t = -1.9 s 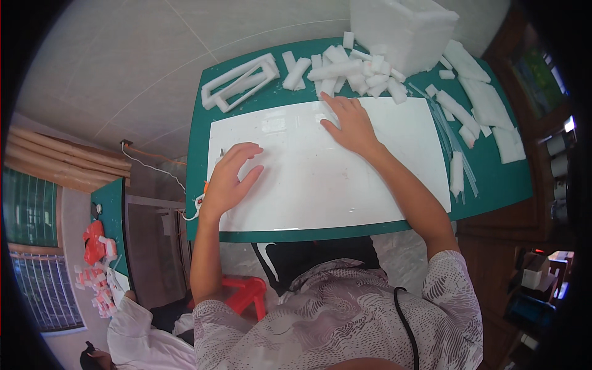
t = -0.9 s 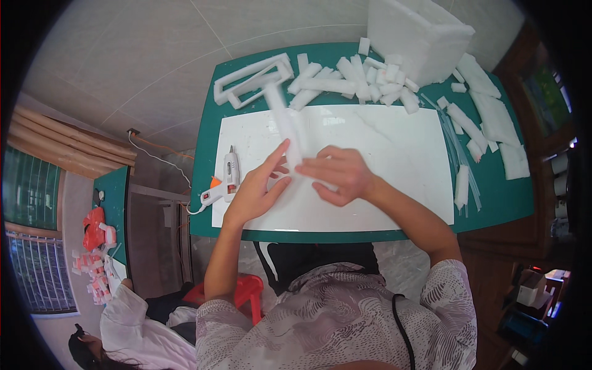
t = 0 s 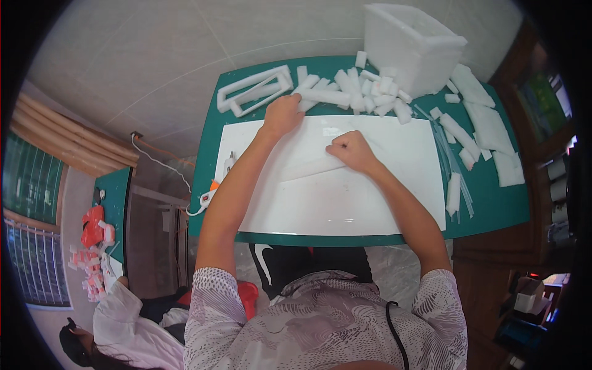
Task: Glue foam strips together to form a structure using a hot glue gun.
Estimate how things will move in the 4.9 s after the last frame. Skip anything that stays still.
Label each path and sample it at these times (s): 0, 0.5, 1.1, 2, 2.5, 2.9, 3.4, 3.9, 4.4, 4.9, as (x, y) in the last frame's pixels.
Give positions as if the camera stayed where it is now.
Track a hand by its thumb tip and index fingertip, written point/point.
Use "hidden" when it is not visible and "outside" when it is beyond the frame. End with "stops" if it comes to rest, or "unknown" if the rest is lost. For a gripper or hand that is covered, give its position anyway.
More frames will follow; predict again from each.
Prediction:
long white foam strip: (314, 167) (306, 170) (302, 165) (307, 162) (303, 166) (302, 164) (302, 165) (302, 165) (305, 163) (308, 160)
long white foam strip: (325, 96) (280, 112) (298, 155) (304, 152) (300, 155) (299, 154) (300, 155) (300, 155) (301, 152) (303, 149)
thin tapered foam strip: (313, 98) (309, 107) (293, 112) stops
left hand: (301, 114)/(299, 101) (257, 118)/(260, 107) (250, 169)/(245, 154) (282, 182)/(288, 166) (220, 190)/(222, 174) (215, 203)/(219, 182) (216, 204)/(220, 182) (217, 204)/(220, 182) (221, 203)/(223, 180) (222, 202)/(223, 178)
right hand: (330, 150)/(346, 152) (327, 150)/(341, 154) (325, 149)/(322, 139) (324, 161)/(321, 151) (326, 168)/(321, 156) (323, 166)/(319, 152) (326, 168)/(315, 128) (329, 163)/(317, 137) (293, 172)/(281, 153) (302, 165)/(283, 154)

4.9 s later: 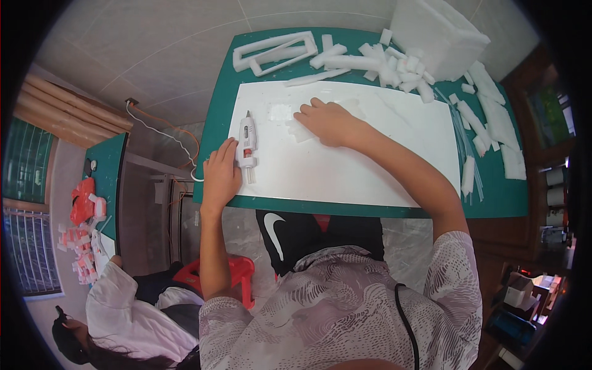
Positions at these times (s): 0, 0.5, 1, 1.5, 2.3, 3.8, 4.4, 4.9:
white hot glue gun: (247, 142) (247, 142) (247, 142) (247, 142) (247, 142) (275, 175) (272, 177) (268, 170)
long white foam strip: (327, 129) (332, 120) (333, 136) (337, 152) (339, 140) (346, 137) stops
long white foam strip: (322, 117) (321, 112) (321, 136) (322, 165) (340, 154) (348, 148) stops
right hand: (321, 133)/(302, 120) (321, 126)/(304, 122) (331, 158)/(326, 157) (335, 172)/(321, 151) (351, 160)/(337, 145) (344, 164)/(341, 156) stops

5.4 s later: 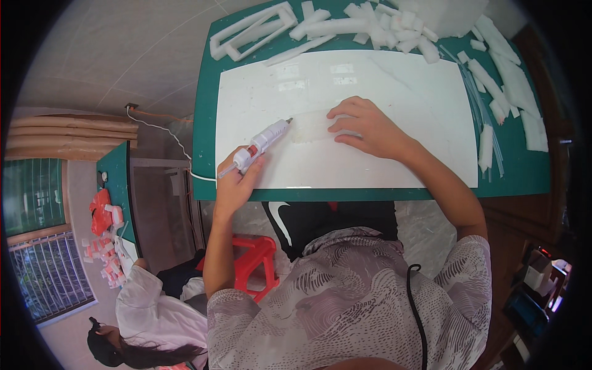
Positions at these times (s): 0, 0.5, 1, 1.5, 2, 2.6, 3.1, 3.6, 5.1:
white hot glue gun: (261, 143) (261, 145) (262, 148) (261, 142) (251, 151) (250, 147) (249, 148) (249, 149) (256, 147)
right hand: (340, 140)/(337, 133) (340, 141)/(337, 133) (339, 141)/(337, 133) (339, 141)/(337, 133) (339, 141)/(329, 125) (405, 40)/(399, 30) (423, 18)/(417, 18) (414, 47)/(406, 37) (311, 112)/(302, 98)

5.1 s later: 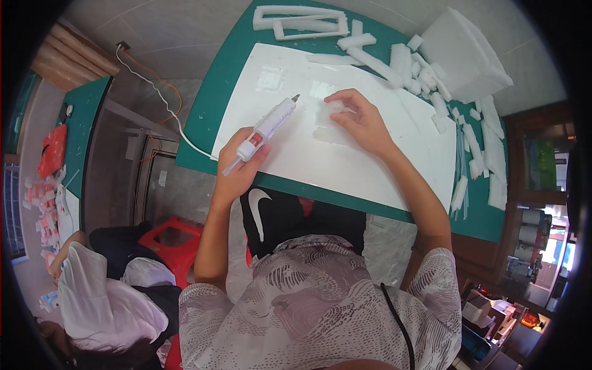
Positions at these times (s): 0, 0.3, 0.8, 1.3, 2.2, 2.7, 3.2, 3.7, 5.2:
white hot glue gun: (265, 129) (264, 130) (262, 130) (263, 133) (263, 136) (257, 134) (248, 130) stops
small foam block with pink mark: (333, 107) (329, 111) (326, 116) (326, 119) (328, 121) (327, 114) (327, 114) (327, 114) (324, 118)
left hand: (265, 149)/(261, 136) (265, 150)/(261, 136) (264, 150)/(259, 137) (264, 152)/(259, 139) (264, 154)/(260, 137) (257, 152)/(254, 138) (252, 149)/(250, 132) (254, 148)/(253, 131) (256, 148)/(255, 131)
right hand: (334, 116)/(330, 101) (331, 119)/(325, 105) (327, 124)/(323, 111) (329, 126)/(325, 115) (331, 126)/(327, 115) (335, 125)/(325, 102) (331, 123)/(325, 92) (349, 151)/(348, 138) (361, 133)/(355, 122)

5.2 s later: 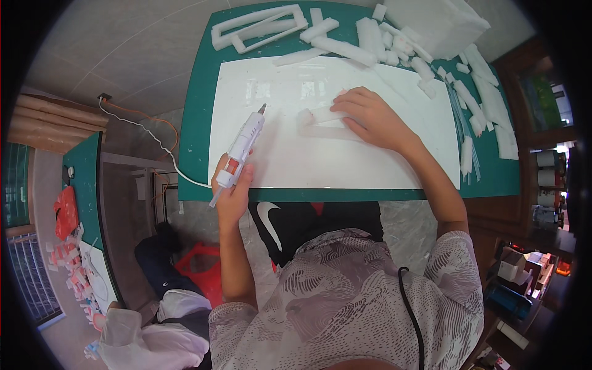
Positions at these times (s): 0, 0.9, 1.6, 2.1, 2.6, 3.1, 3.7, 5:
white hot glue gun: (240, 150) (240, 150) (239, 151) (239, 150) (232, 151) (230, 149) (230, 149) (345, 122)
long white foam strip: (339, 133) (331, 161) (315, 170) stops
small white foam block: hidden hidden hidden hidden (393, 58) (393, 58) (395, 51) (394, 90)
left hand: (248, 165)/(244, 149) (247, 165)/(240, 148) (247, 166)/(241, 149) (246, 166)/(239, 147) (241, 166)/(235, 152) (240, 165)/(233, 151) (239, 165)/(234, 152) (342, 140)/(333, 128)
right hand: (348, 121)/(339, 112) (337, 143)/(331, 120) (314, 153)/(331, 115) (311, 150)/(326, 112) (317, 145)/(326, 115) (394, 71)/(396, 60) (401, 56)/(391, 40) (388, 98)/(382, 85)

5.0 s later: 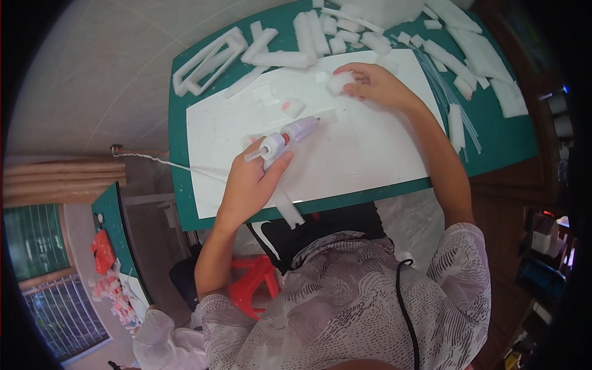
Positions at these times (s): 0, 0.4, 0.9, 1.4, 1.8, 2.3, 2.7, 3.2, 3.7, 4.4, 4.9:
white hot glue gun: (289, 137) (297, 130) (299, 126) (300, 129) (301, 133) (291, 144) (293, 145) (284, 145) (287, 145) (228, 173) (204, 173)
small white foam block: (340, 82) (347, 97) (346, 100) (347, 100) (346, 101) (347, 98) (337, 110) (336, 112) (332, 116) (326, 117) (324, 116)
left hand: (287, 157)/(281, 146) (298, 148)/(290, 138) (298, 144)/(288, 131) (298, 147)/(289, 135) (301, 150)/(291, 140) (290, 159)/(282, 152) (292, 161)/(285, 153) (285, 161)/(278, 154) (284, 161)/(278, 154) (230, 191)/(225, 188) (205, 195)/(195, 180)
right hand: (346, 90)/(337, 78) (348, 110)/(343, 97) (347, 113)/(341, 98) (347, 113)/(339, 98) (347, 112)/(340, 98) (348, 111)/(341, 97) (340, 122)/(333, 108) (336, 124)/(334, 110) (335, 126)/(333, 112) stops

